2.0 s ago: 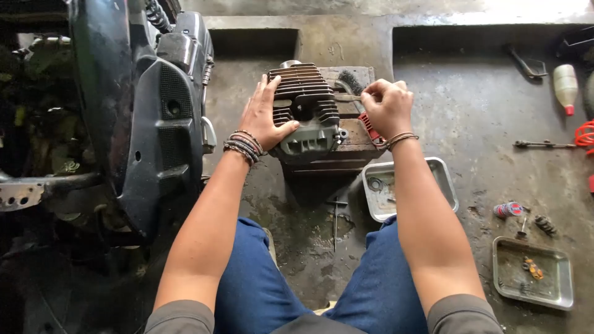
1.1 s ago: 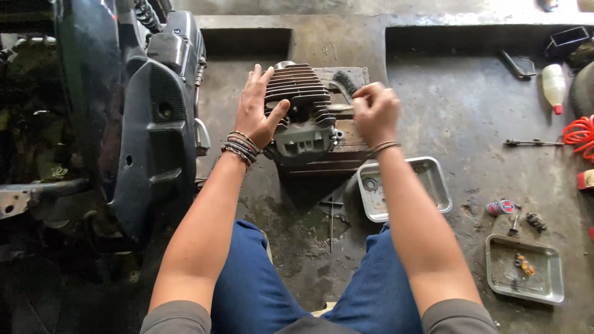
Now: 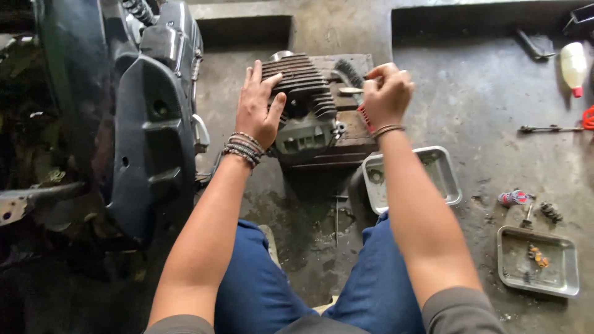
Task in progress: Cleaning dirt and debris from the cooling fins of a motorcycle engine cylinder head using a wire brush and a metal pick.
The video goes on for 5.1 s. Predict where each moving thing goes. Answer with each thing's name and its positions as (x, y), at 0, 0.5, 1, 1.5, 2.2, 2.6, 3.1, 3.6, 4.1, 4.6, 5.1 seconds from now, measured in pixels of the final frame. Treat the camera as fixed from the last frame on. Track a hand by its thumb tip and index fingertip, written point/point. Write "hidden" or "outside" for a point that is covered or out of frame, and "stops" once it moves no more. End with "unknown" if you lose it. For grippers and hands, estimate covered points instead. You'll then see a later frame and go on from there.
flat metal pick: (352, 91) (331, 92) (324, 97) (343, 93) (329, 91) (330, 97) (328, 107) (348, 113) (360, 109) (335, 109) (326, 107)
right hand: (372, 84)/(370, 80) (355, 84)/(349, 78) (345, 84)/(341, 79) (361, 84)/(361, 78) (357, 75)/(354, 66) (357, 80)/(352, 72) (348, 88)/(345, 79) (370, 94)/(367, 82) (382, 94)/(382, 84) (354, 96)/(353, 88) (344, 93)/(344, 84)

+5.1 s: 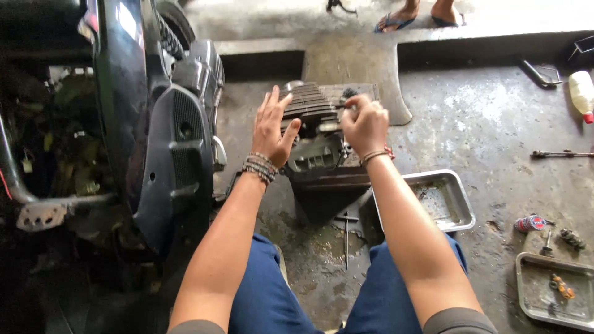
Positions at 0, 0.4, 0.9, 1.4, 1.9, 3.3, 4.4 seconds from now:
flat metal pick: (331, 127) (339, 117) (327, 119) (321, 119) (318, 115) (334, 105) (314, 116)
left hand: (300, 119)/(293, 96) (298, 123)/(290, 97) (295, 119)/(286, 96) (294, 119)/(284, 96) (292, 116)/(284, 91) (290, 113)/(278, 92) (274, 108)/(276, 92)
right hand: (348, 114)/(347, 106) (358, 105)/(362, 97) (345, 104)/(349, 96) (341, 104)/(343, 93) (334, 90)/(338, 85) (352, 90)/(349, 98) (333, 100)/(332, 104)

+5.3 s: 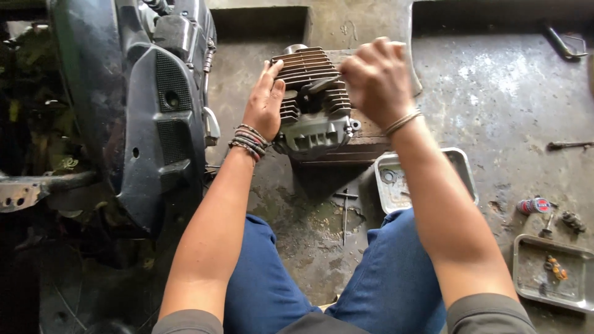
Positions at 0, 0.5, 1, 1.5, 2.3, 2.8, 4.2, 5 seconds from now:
flat metal pick: (325, 83) (357, 81) (337, 88) (356, 83) (338, 89) (362, 82) (339, 96) (344, 105)
left hand: (281, 84)/(281, 63) (282, 84)/(283, 64) (281, 83)/(279, 64) (281, 83)/(281, 64) (287, 86)/(279, 59) (285, 84)/(271, 55) (297, 89)/(283, 56) (297, 93)/(289, 69)
right hand: (349, 62)/(348, 72) (372, 75)/(374, 73) (355, 89)/(354, 84) (374, 75)/(377, 63) (359, 79)/(359, 78) (382, 72)/(385, 62) (354, 88)/(359, 81) (357, 93)/(360, 84)

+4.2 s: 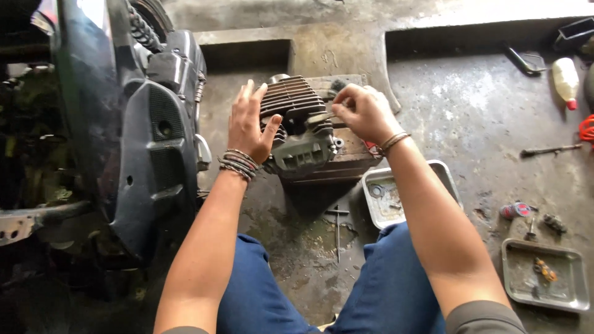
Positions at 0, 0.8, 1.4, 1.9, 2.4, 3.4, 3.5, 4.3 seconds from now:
flat metal pick: (321, 118) (326, 126) (345, 116) (321, 125) (322, 124) (327, 116) (342, 107) (330, 119)
left hand: (281, 114)/(267, 85) (281, 117)/(273, 96) (281, 116)/(274, 96) (282, 116)/(274, 95) (281, 113)/(275, 93) (278, 111)/(269, 84) (278, 111)/(269, 84) (280, 112)/(271, 88)
right hand: (334, 110)/(338, 104) (337, 115)/(339, 107) (355, 112)/(359, 101) (333, 116)/(335, 109) (336, 113)/(338, 108) (345, 100)/(347, 98) (362, 98)/(362, 96) (345, 107)/(347, 104)

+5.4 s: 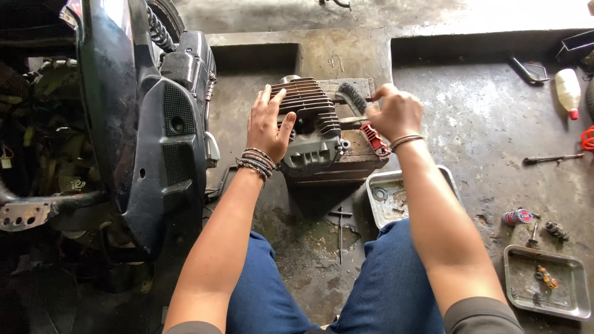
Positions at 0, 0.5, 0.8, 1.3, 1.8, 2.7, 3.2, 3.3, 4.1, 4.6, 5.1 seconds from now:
flat metal pick: (354, 120) (336, 117) (362, 111) (360, 109) (334, 120) (345, 118) (369, 127) (362, 119) (321, 114) (324, 107) (326, 113)
right hand: (370, 107)/(373, 102) (355, 106)/(355, 104) (381, 107)/(382, 107) (377, 106)/(377, 105) (351, 107)/(353, 106) (359, 109)/(360, 107) (385, 120)/(388, 119) (376, 113)/(381, 112) (341, 102)/(342, 97) (344, 95)/(346, 90) (345, 101)/(347, 98)

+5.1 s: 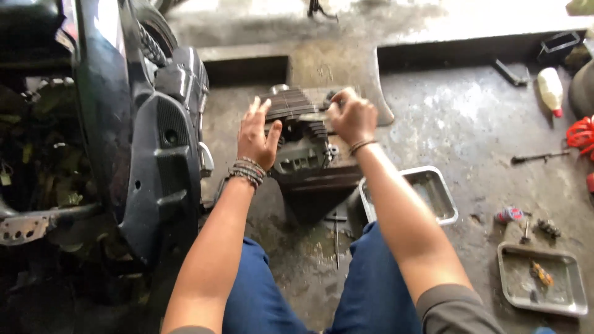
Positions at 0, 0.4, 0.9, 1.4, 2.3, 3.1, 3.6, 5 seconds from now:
flat metal pick: (314, 118) (342, 117) (344, 123) (332, 120) (321, 127) (355, 122) (327, 122) (320, 114)
left hand: (279, 119)/(270, 100) (277, 124)/(267, 102) (277, 123)/(266, 101) (275, 121)/(265, 100) (278, 122)/(268, 100) (272, 117)/(266, 97) (311, 130)/(305, 102) (317, 135)/(308, 111)
right hand: (332, 105)/(333, 103) (357, 112)/(360, 107) (358, 115)/(364, 113) (348, 108)/(356, 102) (337, 112)/(340, 105) (366, 115)/(371, 120) (339, 140)/(329, 127) (341, 126)/(324, 115)

